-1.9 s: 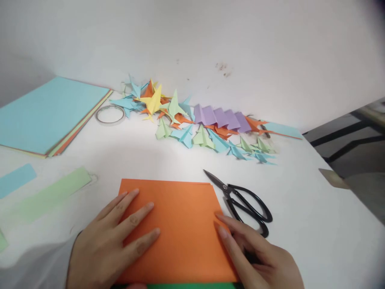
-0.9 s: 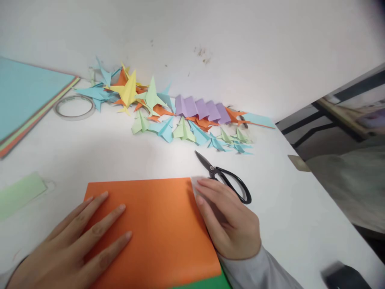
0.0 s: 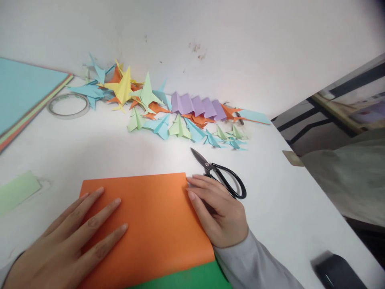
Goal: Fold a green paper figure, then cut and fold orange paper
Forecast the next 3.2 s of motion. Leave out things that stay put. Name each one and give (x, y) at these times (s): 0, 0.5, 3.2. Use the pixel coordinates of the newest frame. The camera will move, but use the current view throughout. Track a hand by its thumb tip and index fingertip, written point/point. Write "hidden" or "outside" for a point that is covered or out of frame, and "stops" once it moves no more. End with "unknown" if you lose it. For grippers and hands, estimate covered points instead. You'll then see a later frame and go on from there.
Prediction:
left hand: (110, 282)/(127, 230) (110, 281)/(128, 230) (117, 261)/(126, 227)
right hand: (195, 194)/(186, 191) (194, 197)/(186, 196) (192, 210)/(186, 204)

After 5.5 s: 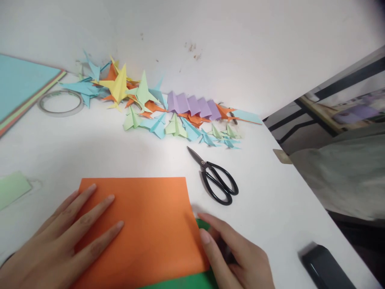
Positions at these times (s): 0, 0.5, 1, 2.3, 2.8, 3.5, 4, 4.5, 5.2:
orange paper sheet: (141, 230) (141, 232) (142, 234) (137, 223) (142, 222) (141, 226) (134, 220) (132, 223) (131, 230)
right hand: (204, 234)/(198, 213) (179, 220)/(179, 192) (179, 215)/(179, 191) (162, 229)/(174, 191) (162, 226)/(174, 192) (171, 218)/(173, 194) outside/(139, 208) (140, 259)/(140, 210) (172, 255)/(167, 214)

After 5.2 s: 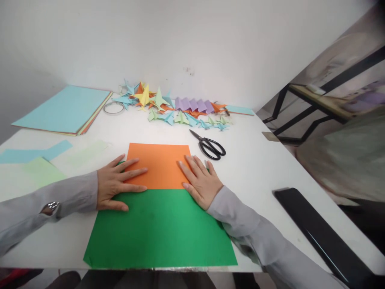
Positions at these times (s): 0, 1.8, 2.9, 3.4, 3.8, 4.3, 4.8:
orange paper sheet: (159, 166) (152, 146) (157, 147) (163, 140) (166, 143) (149, 147) (139, 146)
left hand: (127, 208)/(146, 188) (147, 161)/(152, 160) (156, 162)/(155, 162) (126, 142)/(128, 139) (145, 154)/(145, 145) (162, 167)/(164, 165) (149, 160)/(153, 158)
right hand: (182, 182)/(179, 162) (180, 162)/(178, 160) (178, 158)/(172, 157) (192, 151)/(183, 149) (182, 156)/(174, 154) (169, 167)/(163, 163) (177, 162)/(173, 157)

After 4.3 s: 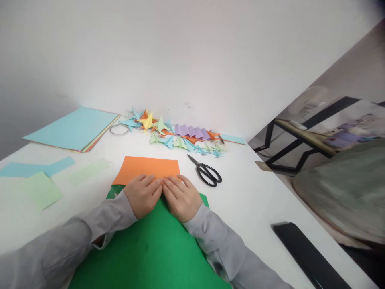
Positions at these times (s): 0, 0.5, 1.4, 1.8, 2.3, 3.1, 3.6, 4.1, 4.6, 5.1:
orange paper sheet: (149, 169) (140, 167) (164, 163) (167, 159) (166, 186) (167, 193) (163, 215) (162, 220) (160, 220) (158, 225)
left hand: (160, 191)/(162, 188) (149, 182)/(152, 180) (126, 163)/(134, 159) (146, 167)/(145, 149) (152, 179)/(151, 158) (152, 175)/(154, 177) (152, 173)/(155, 177) (152, 174)/(156, 178) (152, 174)/(154, 179) (151, 175)/(152, 182)
right hand: (167, 191)/(161, 186) (175, 186)/(172, 181) (189, 180)/(178, 172) (189, 173)/(183, 176) (185, 175)/(182, 169) (185, 177)/(182, 174) (184, 176)/(183, 181) (185, 175)/(185, 181) (185, 176)/(183, 182) (184, 175)/(186, 182)

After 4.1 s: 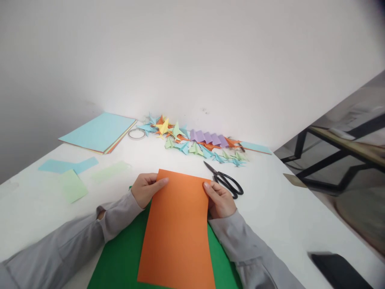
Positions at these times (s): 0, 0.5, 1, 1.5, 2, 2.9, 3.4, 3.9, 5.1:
orange paper sheet: (179, 227) (177, 228) (175, 232) (175, 220) (180, 196) (169, 182) (176, 188) (170, 178) (170, 178)
left hand: (170, 179)/(173, 183) (170, 179)/(171, 184) (169, 180)/(169, 187) (164, 173)/(161, 180) (177, 192)/(177, 188) (166, 174)/(164, 169) (172, 180)/(172, 177) unknown
right hand: (204, 183)/(203, 190) (204, 184)/(200, 190) (203, 183)/(204, 190) (205, 182)/(200, 190) (206, 179)/(204, 187) (226, 183)/(225, 178) (200, 186)/(196, 194) (200, 197)/(193, 185) (193, 200)/(190, 192)

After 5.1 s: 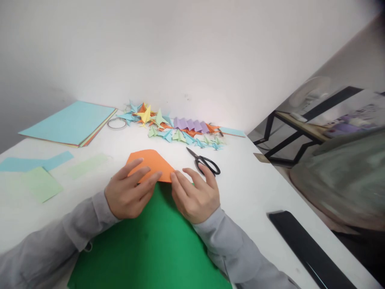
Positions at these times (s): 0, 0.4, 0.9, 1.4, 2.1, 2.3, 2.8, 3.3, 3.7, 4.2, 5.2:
orange paper sheet: (150, 165) (152, 156) (153, 166) (163, 165) (169, 156) (159, 171) (149, 166) (146, 164) (145, 167) (145, 161) (134, 155)
black scissors: (203, 161) (203, 161) (203, 161) (203, 161) (203, 161) (203, 161) (199, 162) (197, 163) (203, 167) (204, 174) (191, 198)
left hand: (152, 185)/(156, 187) (135, 167)/(142, 169) (151, 184)/(156, 185) (148, 177)/(155, 177) (151, 168)/(146, 149) (151, 167)/(153, 163) (147, 163)/(147, 156) (140, 159)/(141, 155) (144, 164)/(142, 156) (141, 160)/(140, 154) (127, 150)/(129, 147)
right hand: (174, 183)/(170, 177) (192, 170)/(187, 162) (168, 182)/(163, 176) (178, 177)/(171, 174) (194, 165)/(187, 165) (183, 167)/(178, 169) (205, 164)/(204, 162) (204, 169)/(205, 163) (196, 167)/(200, 154) (209, 159)/(187, 156) (191, 170)/(162, 186)

